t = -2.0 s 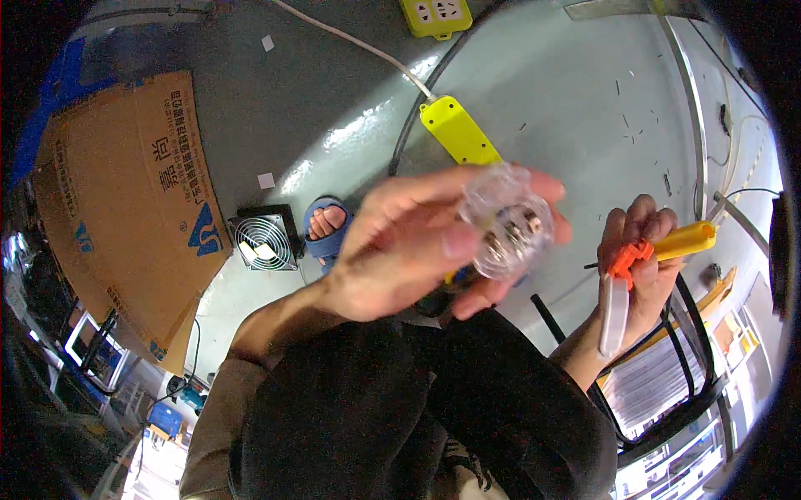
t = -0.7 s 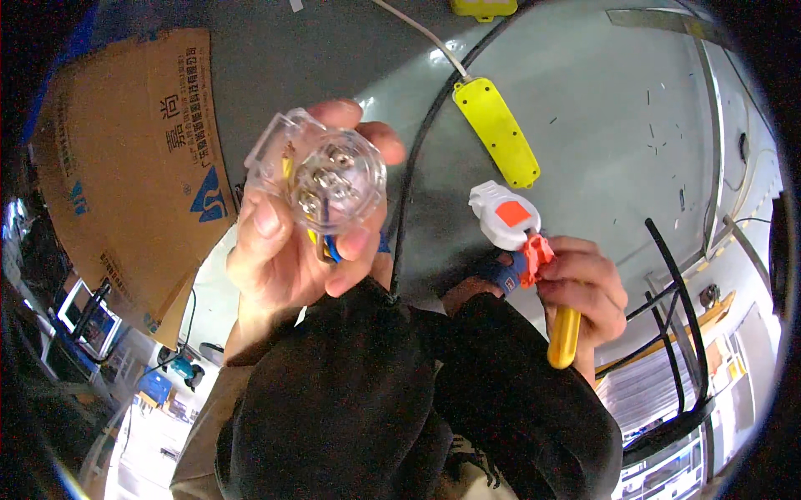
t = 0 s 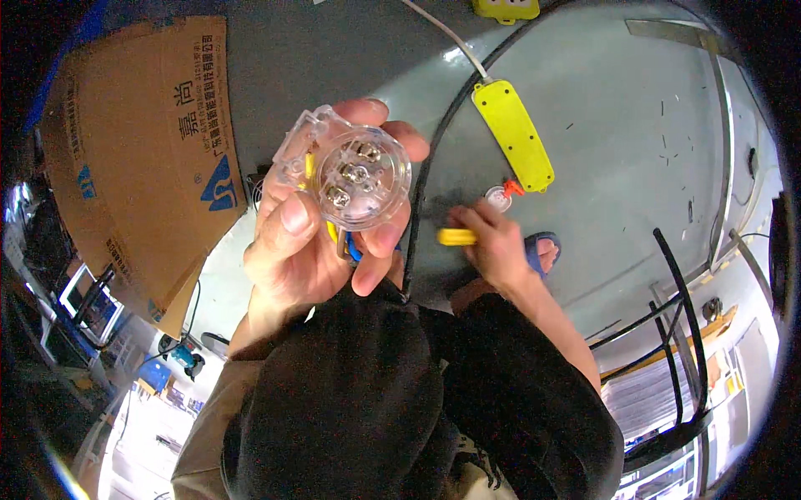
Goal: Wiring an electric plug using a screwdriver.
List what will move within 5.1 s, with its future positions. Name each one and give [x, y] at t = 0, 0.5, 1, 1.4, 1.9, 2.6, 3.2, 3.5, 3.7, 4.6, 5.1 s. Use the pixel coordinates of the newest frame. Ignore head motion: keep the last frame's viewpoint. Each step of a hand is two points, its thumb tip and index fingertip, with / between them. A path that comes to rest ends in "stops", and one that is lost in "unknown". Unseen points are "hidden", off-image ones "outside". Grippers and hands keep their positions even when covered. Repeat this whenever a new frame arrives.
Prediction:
clear plastic plug body: [350, 171] [409, 215] [449, 222] [326, 200] [505, 234] [591, 174] [577, 169] [567, 166] [576, 176] [621, 216] [625, 278]
yellow-handled screwdriver: [457, 236] [524, 217] [579, 201] [588, 195] [696, 102] [755, 138] [728, 108] [750, 130] [745, 141] [725, 158] [700, 339]
black cable with colored wire ends: [423, 169] [393, 91] [424, 95] [445, 126] [565, 51] [587, 40] [569, 60] [561, 65] [553, 64] [471, 104] [455, 124]
left hand: [257, 205]/[363, 89] [356, 259]/[453, 135] [392, 253]/[500, 158] [261, 245]/[348, 127] [452, 305]/[538, 170] [586, 188]/[582, 148] [575, 174]/[563, 142] [569, 181]/[558, 150] [576, 184]/[561, 154] [598, 247]/[622, 175] [602, 305]/[631, 234]
right hand: [471, 235]/[459, 209] [463, 217]/[456, 201] [566, 197]/[566, 198] [573, 187]/[582, 186] [692, 104]/[701, 93] [746, 136]/[746, 129] [722, 105]/[723, 105] [742, 121]/[740, 118] [739, 136]/[737, 126] [707, 139]/[709, 135] [648, 304]/[670, 290]

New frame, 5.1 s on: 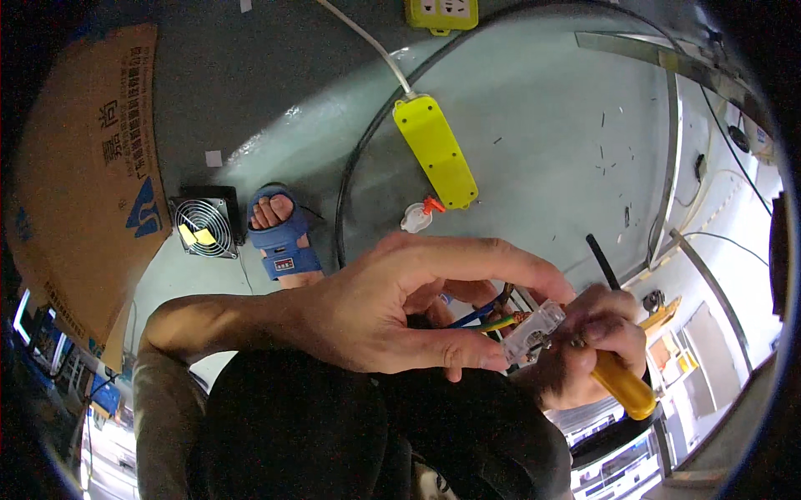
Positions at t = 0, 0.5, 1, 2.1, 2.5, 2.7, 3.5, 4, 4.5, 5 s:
clear plastic plug body: [533, 332] [511, 346] [519, 346] [521, 356] [522, 346] [526, 349] [522, 363] [526, 378] [533, 385] [532, 377]
yellow-handled screwdriver: [622, 384] [610, 388] [618, 402] [601, 414] [591, 418] [613, 404] [630, 383] [614, 434] [614, 435] [607, 442]
black cable with colored wire ends: [348, 169] [319, 184] [342, 184] [335, 194] [336, 193] [338, 193] [336, 194] [338, 193] [330, 196] [334, 191]
small metal plug pin: [577, 341] [551, 350] [571, 358] [541, 359] [540, 360] [558, 360] [591, 353] [591, 373] [568, 374] hidden
left hand: [501, 367]/[546, 280] [471, 384]/[530, 291] [484, 371]/[540, 294] [476, 385]/[541, 302] [478, 387]/[535, 298] [481, 393]/[540, 300] [468, 411]/[532, 312] [471, 412]/[545, 328] [485, 411]/[550, 346] [485, 410]/[544, 338]
right hand: [563, 349]/[591, 332] [524, 359]/[562, 347] [547, 363]/[582, 357] [519, 371]/[546, 357] [513, 359]/[534, 355] [527, 372]/[559, 348] [576, 376]/[586, 344] [588, 373]/[612, 368] [531, 380]/[572, 378] [538, 381]/[575, 380]

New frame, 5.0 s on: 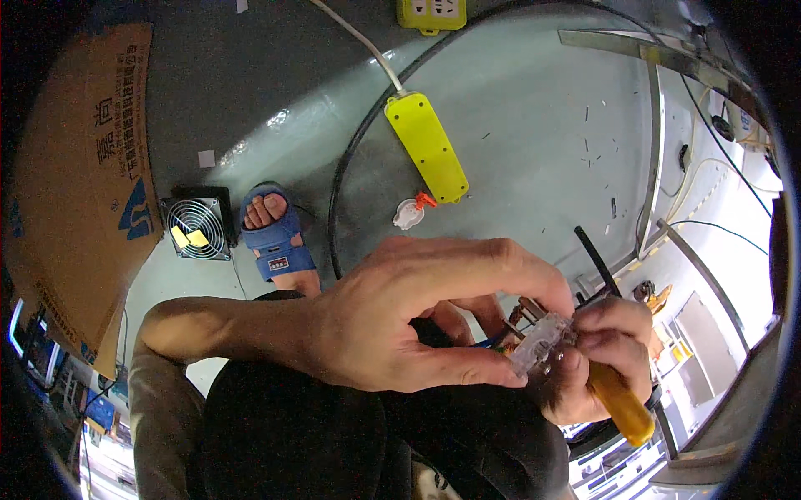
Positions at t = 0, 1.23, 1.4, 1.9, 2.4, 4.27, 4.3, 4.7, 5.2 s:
clear plastic plug body: [539, 345] [556, 390] [553, 390] [550, 384] [547, 379] [534, 364] [531, 365] [522, 349] [524, 352]
yellow-handled screwdriver: [621, 404] [609, 468] [618, 461] [636, 434] [663, 364] [627, 307] [617, 307] [602, 305] [635, 351]
black cable with colored wire ends: [338, 175] [332, 191] [334, 191] [337, 191] [338, 193] [368, 181] [371, 179] [387, 168] [377, 178]
left hand: [496, 384]/[548, 305] [514, 417]/[574, 360] [513, 414]/[572, 359] [517, 409]/[572, 356] [520, 399]/[573, 353] [506, 384]/[552, 346] [502, 385]/[550, 347] [489, 379]/[533, 319] [486, 388]/[535, 317]
right hand: [545, 350]/[581, 347] [566, 379]/[592, 388] [566, 375]/[591, 384] [562, 378]/[586, 372] [559, 384]/[592, 348] [551, 373]/[575, 320] [550, 377]/[572, 320] [539, 373]/[555, 311] [571, 369]/[590, 318]

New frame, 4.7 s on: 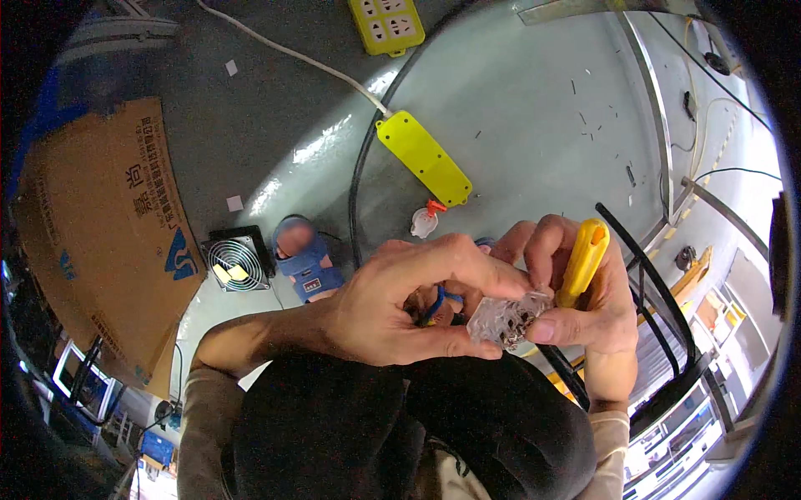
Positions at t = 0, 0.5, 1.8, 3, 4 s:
clear plastic plug body: [507, 319] [506, 320] [521, 311] [500, 295] [517, 307]
yellow-handled screwdriver: [582, 262] [626, 305] [592, 376] [598, 278] [595, 321]
black cable with colored wire ends: [355, 181] [347, 190] [336, 207] [354, 193] [329, 212]
left hand: [484, 354]/[512, 287] [480, 361]/[504, 283] [492, 346]/[531, 271] [493, 295]/[512, 253] [511, 296]/[537, 277]
right hand: [524, 340]/[535, 278] [556, 333]/[569, 277] [524, 328]/[553, 306] [544, 284]/[528, 254] [524, 304]/[545, 282]

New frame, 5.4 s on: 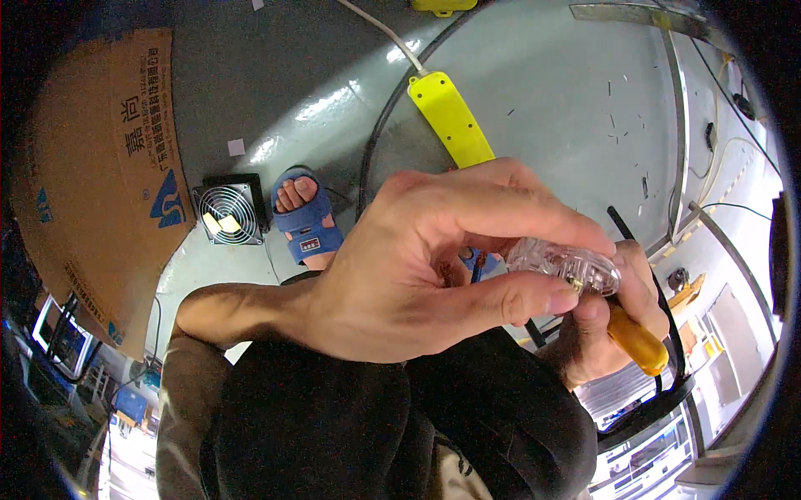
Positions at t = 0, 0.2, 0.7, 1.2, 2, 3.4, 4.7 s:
clear plastic plug body: [566, 266] [565, 270] [581, 266] [575, 266] [560, 262] [575, 257] [582, 255]
yellow-handled screwdriver: [637, 340] [630, 349] [642, 352] [637, 351] [634, 361] [640, 364] [645, 354]
small metal plug pin: [577, 285] hidden hidden hidden [580, 283] [574, 254] [584, 263]
left hand: [534, 303]/[587, 244] [536, 304]/[586, 251] [544, 274]/[578, 238] [548, 271]/[575, 233] [541, 294]/[588, 236] [557, 238]/[566, 231] [555, 263]/[583, 218]
right hand: [563, 298]/[597, 248] [558, 304]/[593, 256] [545, 322]/[589, 258] [539, 328]/[590, 266] [555, 299]/[593, 283] [599, 317]/[613, 273] [585, 316]/[620, 273]

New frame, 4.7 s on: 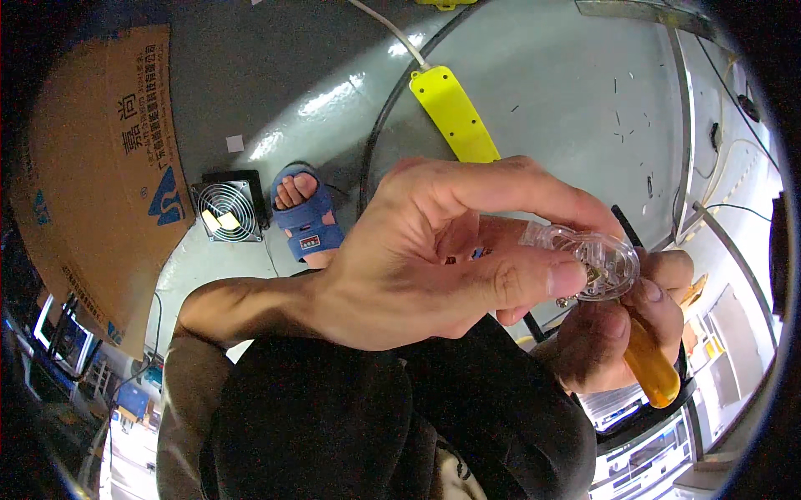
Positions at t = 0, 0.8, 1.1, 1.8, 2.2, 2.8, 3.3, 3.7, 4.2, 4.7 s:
clear plastic plug body: [591, 262] [573, 246] [579, 240] [579, 251] [578, 249] [590, 235] [590, 249] [593, 254] [587, 249] [550, 259]
yellow-handled screwdriver: [651, 366] [643, 339] [657, 327] [645, 342] [643, 352] [667, 345] [657, 356] [659, 368] [683, 337] [647, 270]
black cable with colored wire ends: [367, 152] [370, 155] [364, 163] [363, 163] [370, 160] [373, 157] [369, 160] [370, 163] [371, 155] [432, 115]
small metal plug pin: [593, 271] [592, 266] [606, 260] [602, 269] [602, 266] [653, 295] [633, 285] [641, 294] [658, 272] hidden
left hand: [563, 272]/[593, 222] [545, 273]/[590, 220] [543, 268]/[588, 207] [562, 284]/[603, 220] [546, 280]/[605, 216] [555, 234]/[589, 201] [568, 212]/[582, 216] [572, 217]/[589, 221] [566, 201]/[580, 214] [538, 204]/[557, 206]
right hand: [591, 324]/[629, 281] [572, 290]/[605, 259] [591, 273]/[605, 241] [573, 278]/[604, 265] [585, 285]/[603, 262] [636, 322]/[652, 278] [611, 312]/[635, 279] [608, 319]/[635, 282] [651, 291]/[667, 272] [584, 273]/[569, 229]

